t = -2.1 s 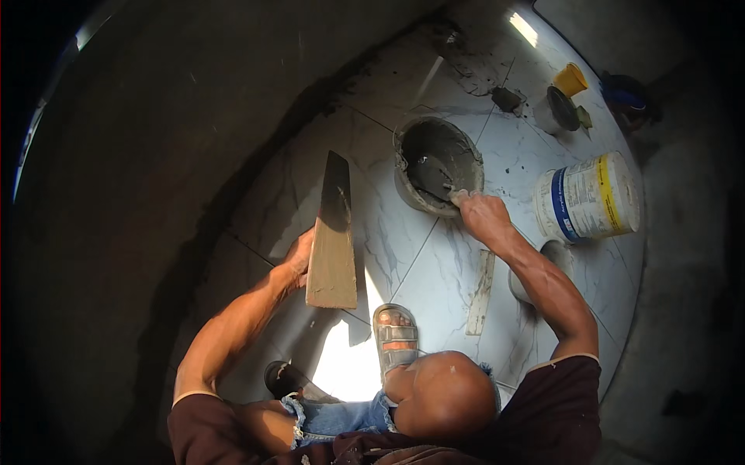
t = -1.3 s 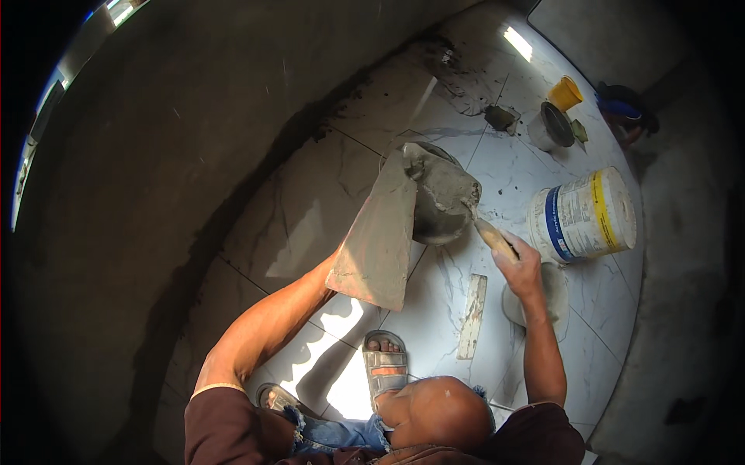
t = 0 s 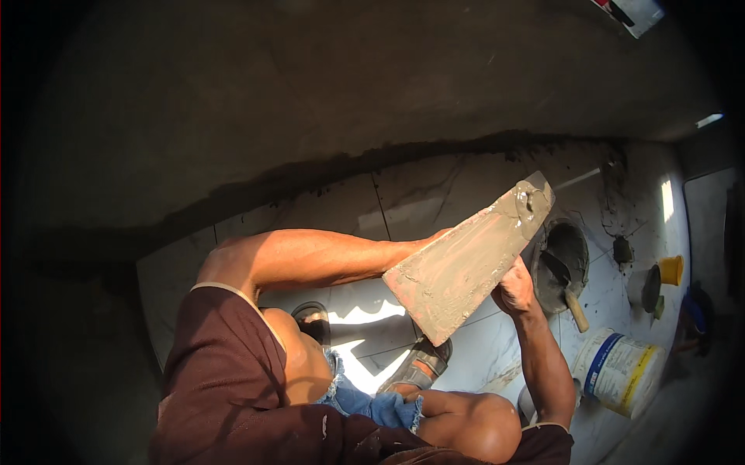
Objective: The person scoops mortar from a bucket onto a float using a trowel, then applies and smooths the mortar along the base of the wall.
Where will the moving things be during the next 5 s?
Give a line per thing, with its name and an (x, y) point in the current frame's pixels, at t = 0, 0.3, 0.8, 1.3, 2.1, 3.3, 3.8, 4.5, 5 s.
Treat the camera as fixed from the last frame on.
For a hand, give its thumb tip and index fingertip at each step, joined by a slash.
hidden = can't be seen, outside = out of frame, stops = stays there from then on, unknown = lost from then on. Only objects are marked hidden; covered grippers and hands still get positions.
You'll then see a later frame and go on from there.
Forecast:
long tapered plastering float: (471, 256) (399, 256) (333, 226) (333, 192) (320, 190) (318, 200) (320, 198) (303, 198) (307, 215)
right hand: (495, 264)/(486, 234) (411, 253)/(405, 242) (335, 226)/(339, 218) (326, 197)/(333, 188) (310, 207)/(316, 193) (317, 206)/(319, 198) (317, 204)/(322, 196) (296, 202)/(303, 193) (303, 220)/(309, 207)

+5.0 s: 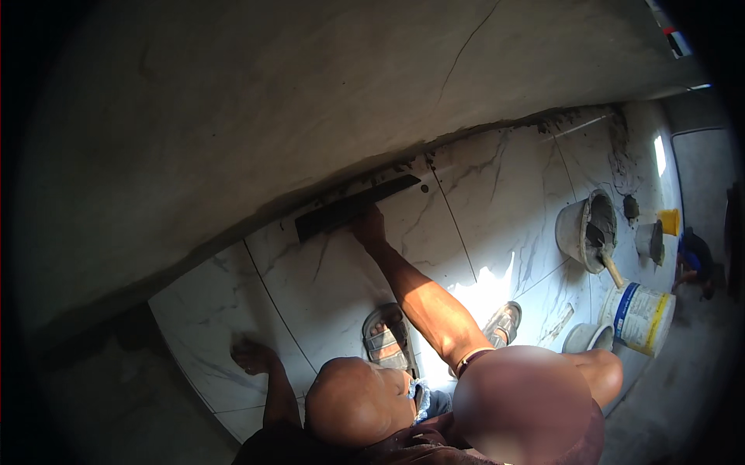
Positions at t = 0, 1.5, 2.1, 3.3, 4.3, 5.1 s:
long tapered plastering float: (355, 206) (396, 207) (417, 174) (451, 216) (484, 148) (482, 161)
left hand: (244, 340)/(233, 349) (242, 339)/(232, 347) (239, 342)/(229, 351) (254, 334)/(243, 339) (411, 286)/(406, 257) (412, 286)/(405, 252)
right hand: (353, 212)/(355, 196) (401, 204)/(403, 197) (420, 168)/(424, 162) (458, 241)/(456, 230) (481, 166)/(473, 147) (484, 183)/(475, 161)

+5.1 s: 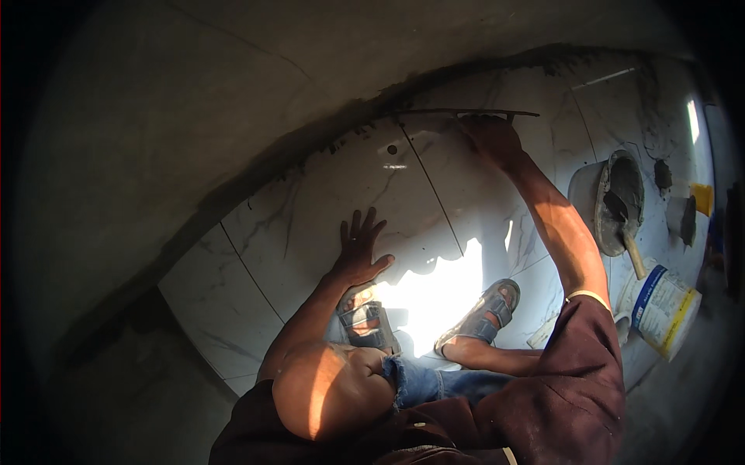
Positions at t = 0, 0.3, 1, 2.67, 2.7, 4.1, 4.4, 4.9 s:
long tapered plastering float: (468, 113) (465, 95) (480, 109) (478, 101) (471, 99) (436, 109) (521, 81) (476, 65)
right hand: (473, 139)/(459, 114) (468, 122)/(453, 99) (485, 129)/(477, 109) (486, 127)/(479, 109) (479, 124)/(467, 104) (432, 138)/(427, 123) (507, 98)/(505, 80) (470, 94)/(465, 75)

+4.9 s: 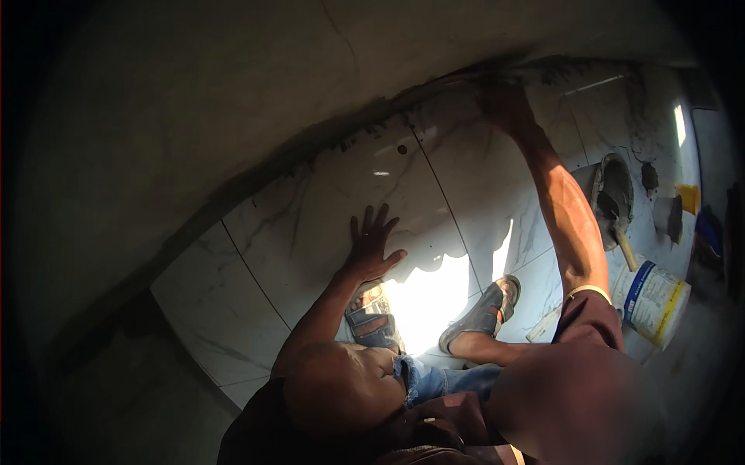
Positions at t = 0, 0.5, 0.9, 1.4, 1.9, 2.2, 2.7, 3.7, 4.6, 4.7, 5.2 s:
long tapered plastering float: (483, 72) (441, 74) (452, 129) (505, 107) (522, 83) (437, 121) (481, 108) (386, 167) (337, 156) (297, 193) (303, 210)
right hand: (477, 98)/(472, 80) (442, 102)/(436, 82) (455, 150)/(456, 138) (496, 131)/(500, 121) (514, 105)/(514, 89) (438, 146)/(438, 134) (481, 132)/(482, 118) (424, 153)/(405, 161) (354, 158)/(337, 166) (323, 192)/(313, 197) (330, 204)/(325, 211)

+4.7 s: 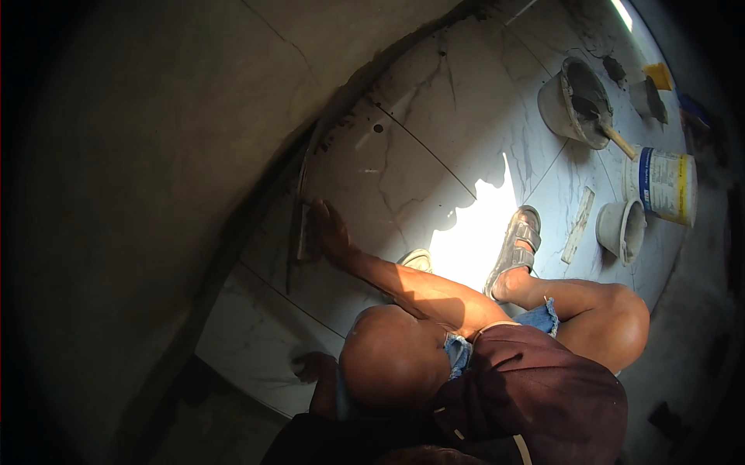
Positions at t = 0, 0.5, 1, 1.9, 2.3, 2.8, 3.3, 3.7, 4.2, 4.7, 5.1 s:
long tapered plastering float: (300, 203) (312, 217) (300, 230) (331, 156) (343, 139) (311, 188) (300, 216) (355, 176) (315, 185) (326, 189) (321, 155)
right hand: (324, 193)/(316, 202) (333, 201)/(332, 210) (324, 213)/(324, 225) (351, 153)/(340, 168) (361, 137)/(350, 154) (335, 179)/(331, 196) (332, 196)/(329, 210) (365, 165)/(359, 183) (338, 174)/(332, 189) (343, 177)/(338, 195) (347, 146)/(341, 164)

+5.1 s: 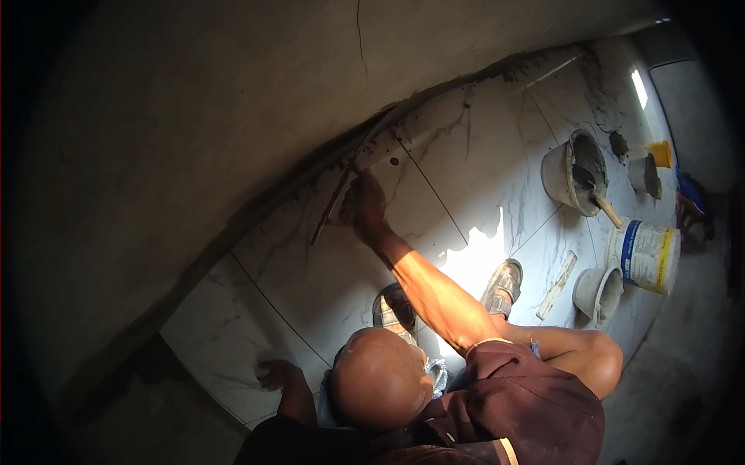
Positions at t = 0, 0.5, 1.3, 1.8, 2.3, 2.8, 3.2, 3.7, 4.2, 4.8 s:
long tapered plastering float: (348, 171) (350, 190) (393, 161) (382, 163) (400, 161) (385, 151) (374, 183) (378, 191) (368, 204) (361, 210)
right hand: (374, 170)/(364, 184) (373, 183)/(362, 199) (408, 165)/(398, 181) (397, 167)/(387, 181) (414, 161)/(406, 175) (400, 151)/(391, 162) (391, 185)/(382, 202) (391, 189)/(381, 204) (382, 200)/(374, 211) (377, 208)/(368, 220)

